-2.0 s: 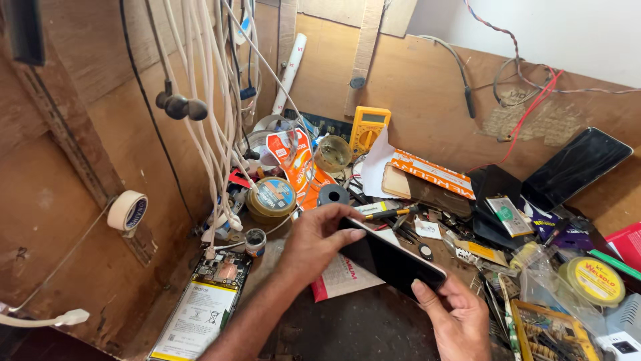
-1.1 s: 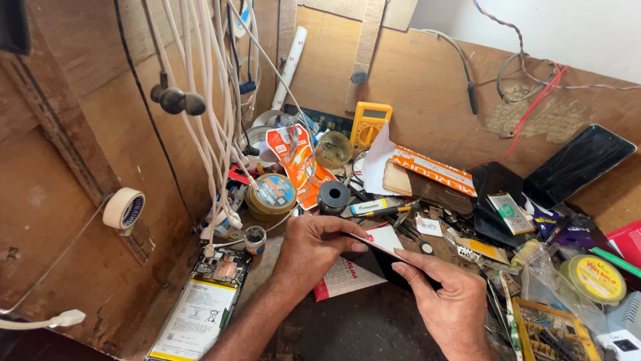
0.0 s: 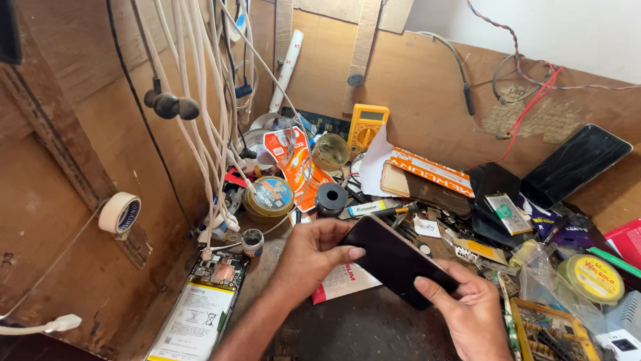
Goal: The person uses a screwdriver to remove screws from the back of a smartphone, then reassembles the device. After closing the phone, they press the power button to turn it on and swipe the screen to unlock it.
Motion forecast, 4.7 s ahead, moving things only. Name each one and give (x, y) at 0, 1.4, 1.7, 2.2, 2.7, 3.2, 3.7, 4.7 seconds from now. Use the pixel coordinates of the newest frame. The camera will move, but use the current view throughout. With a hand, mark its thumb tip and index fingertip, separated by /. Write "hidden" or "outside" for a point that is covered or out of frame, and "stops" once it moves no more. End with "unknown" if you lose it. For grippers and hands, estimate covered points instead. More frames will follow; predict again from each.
black smartphone: (397, 261) (386, 264) (386, 265) (380, 269) (375, 272) (376, 273) stops
left hand: (360, 255)/(363, 234) (358, 220)/(362, 212) (357, 222)/(361, 215) (349, 218)/(361, 222) stops
right hand: (419, 283)/(421, 262) (400, 274)/(405, 249) (398, 274)/(405, 251) (392, 273)/(395, 252) (384, 275)/(377, 243) (381, 277)/(372, 238) (403, 278)/(400, 261) (400, 277)/(398, 260)

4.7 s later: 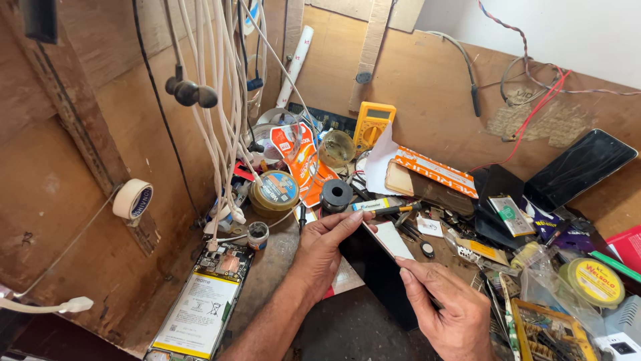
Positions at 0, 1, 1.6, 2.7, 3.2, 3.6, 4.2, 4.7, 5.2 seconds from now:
left hand: (356, 216)/(367, 218) (370, 208)/(377, 213) (338, 210)/(373, 207) (337, 212)/(374, 207) (337, 214)/(373, 208) (338, 214)/(373, 207) (337, 215)/(373, 209) (331, 210)/(371, 211) (346, 212)/(383, 216)
right hand: (406, 273)/(404, 256) (424, 276)/(414, 259) (391, 308)/(399, 248) (412, 261)/(398, 250) (378, 282)/(397, 249) (389, 275)/(399, 251) (407, 273)/(401, 256) (415, 269)/(404, 254) (407, 275)/(401, 254)

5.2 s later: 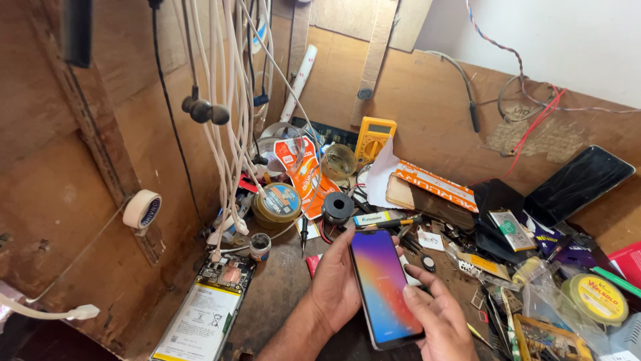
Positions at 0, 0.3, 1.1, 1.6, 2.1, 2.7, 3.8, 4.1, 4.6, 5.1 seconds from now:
black smartphone: (387, 288) (383, 287) (381, 284) (382, 283) (388, 222) (390, 226) (386, 222) stops
left hand: (350, 224)/(386, 228) (346, 223)/(389, 225) (341, 222)/(379, 218) (342, 223)/(380, 219) (357, 167)/(391, 167) (356, 171)/(390, 169) (349, 168)/(382, 163) (350, 168)/(383, 163) (340, 173)/(372, 164) (338, 175)/(368, 162)
right hand: (410, 288)/(405, 268) (410, 289)/(410, 265) (401, 300)/(409, 263) (408, 288)/(409, 261) (409, 234)/(407, 217) (398, 246)/(404, 227) (417, 249)/(406, 231) (399, 257)/(406, 229) (432, 243)/(412, 230) (405, 266)/(419, 229)

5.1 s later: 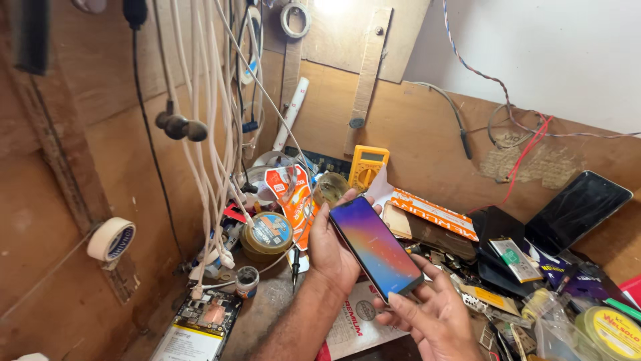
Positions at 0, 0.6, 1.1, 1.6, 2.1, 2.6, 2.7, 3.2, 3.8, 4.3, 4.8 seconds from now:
black smartphone: (376, 249) (377, 250) (386, 262) (394, 271) (393, 271) (387, 261) (380, 254) (375, 250) (378, 256) (380, 257) (373, 250)
left hand: (325, 203)/(355, 189) (329, 199)/(362, 187) (349, 199)/(382, 195) (363, 206)/(400, 203) (360, 206)/(398, 205) (345, 201)/(379, 195) (333, 200)/(364, 190) (328, 200)/(358, 187) (337, 200)/(371, 191) (337, 201)/(369, 191) (324, 203)/(354, 189)
right hand: (397, 298)/(410, 257) (405, 303)/(405, 262) (406, 288)/(401, 275) (393, 276)/(399, 277) (406, 271)/(402, 277) (432, 276)/(410, 273) (432, 281)/(408, 275) (431, 280)/(404, 273) (420, 279)/(402, 283) (430, 280)/(402, 281) (404, 289)/(398, 266)

